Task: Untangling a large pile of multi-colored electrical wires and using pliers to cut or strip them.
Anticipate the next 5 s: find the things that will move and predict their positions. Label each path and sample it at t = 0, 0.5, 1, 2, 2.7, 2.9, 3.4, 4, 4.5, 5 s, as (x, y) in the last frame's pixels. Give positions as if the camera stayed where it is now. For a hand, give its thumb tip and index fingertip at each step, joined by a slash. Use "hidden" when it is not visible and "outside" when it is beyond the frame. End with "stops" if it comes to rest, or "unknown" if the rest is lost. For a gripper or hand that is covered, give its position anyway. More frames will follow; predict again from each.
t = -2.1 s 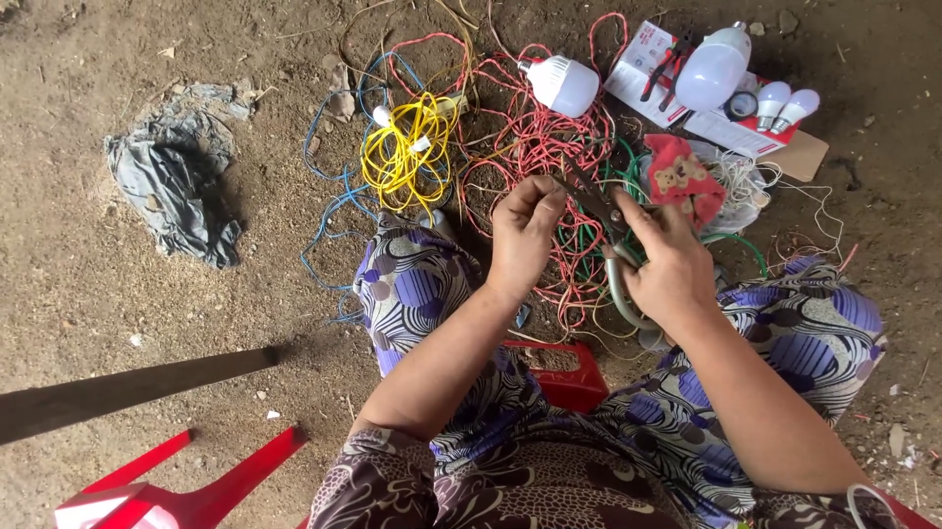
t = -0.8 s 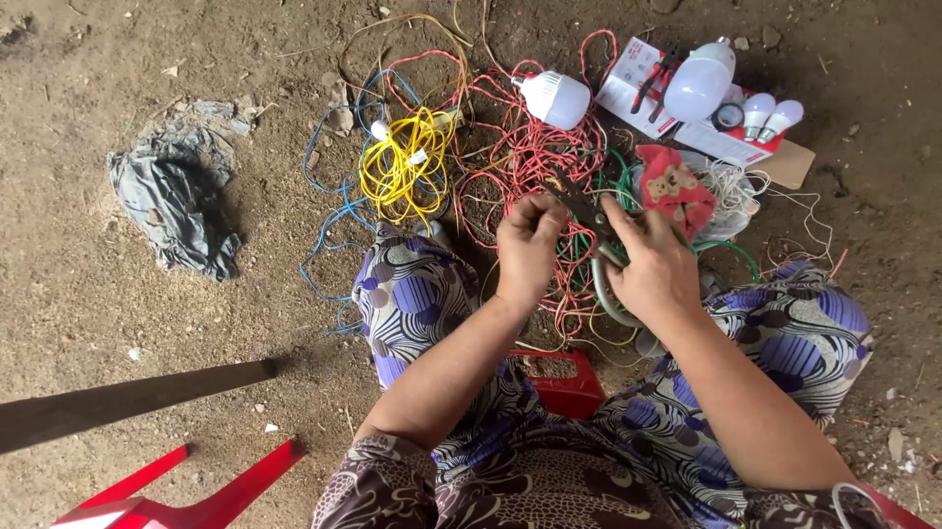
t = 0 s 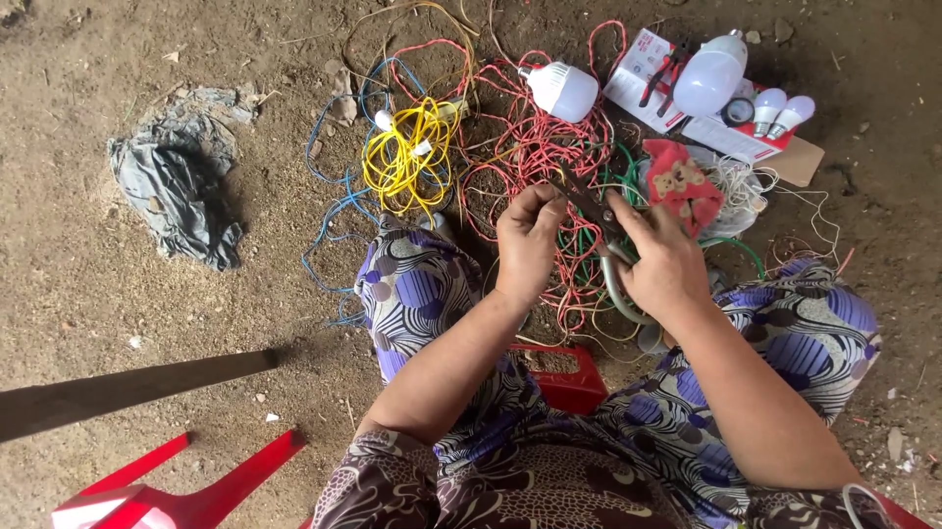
large metal scissors with grey handles: (609, 235) (611, 238) (613, 239) (648, 237) (641, 243) (657, 238) (643, 235) (613, 232) stops
thin yellowish-brown wire: (559, 185) (565, 193) (571, 202) (615, 220) (620, 232) (624, 236) (590, 194) (554, 175) (562, 186) (544, 177)
left hand: (561, 198)/(568, 200) (566, 204)/(574, 210) (568, 212)/(575, 216) (615, 240)/(618, 232) (608, 240)/(621, 233) (612, 241)/(625, 237) (582, 210)/(588, 204) (550, 190)/(562, 191) (566, 214)/(580, 214) (534, 187)/(554, 183)
right hand: (610, 256)/(608, 194) (615, 260)/(608, 195) (614, 261)/(609, 196) (629, 220)/(644, 189) (634, 228)/(644, 181) (634, 233)/(646, 182) (616, 238)/(640, 187) (595, 253)/(623, 188) (614, 239)/(629, 183) (605, 252)/(615, 191)

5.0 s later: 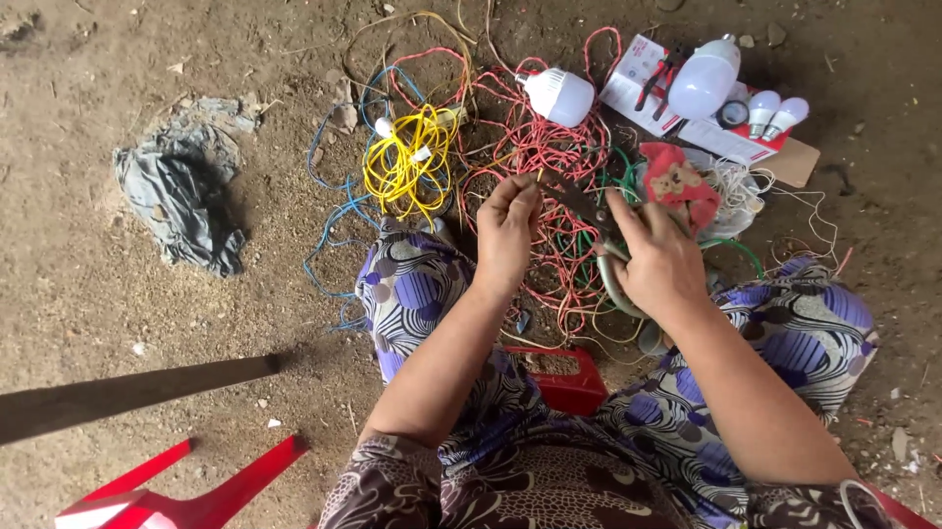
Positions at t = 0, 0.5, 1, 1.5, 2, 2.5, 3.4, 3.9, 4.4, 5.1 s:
large metal scissors with grey handles: (606, 232) (608, 233) (603, 231) (606, 232) (628, 230) (621, 232) (622, 245) (626, 235) (607, 235) (610, 240)
left hand: (529, 188)/(548, 183) (555, 211)/(569, 214) (530, 192)/(543, 193) (546, 204)/(558, 207) (551, 199)/(562, 194) (549, 198)/(556, 192) (545, 194)/(556, 185) (538, 191)/(550, 179) (542, 192)/(547, 180) (562, 196)/(554, 205)
right hand: (601, 251)/(609, 191) (621, 243)/(615, 187) (606, 251)/(607, 192) (609, 245)/(609, 188) (619, 243)/(623, 188) (613, 245)/(616, 194) (612, 270)/(607, 253) (613, 258)/(608, 219) (585, 269)/(604, 195) (586, 256)/(613, 198)

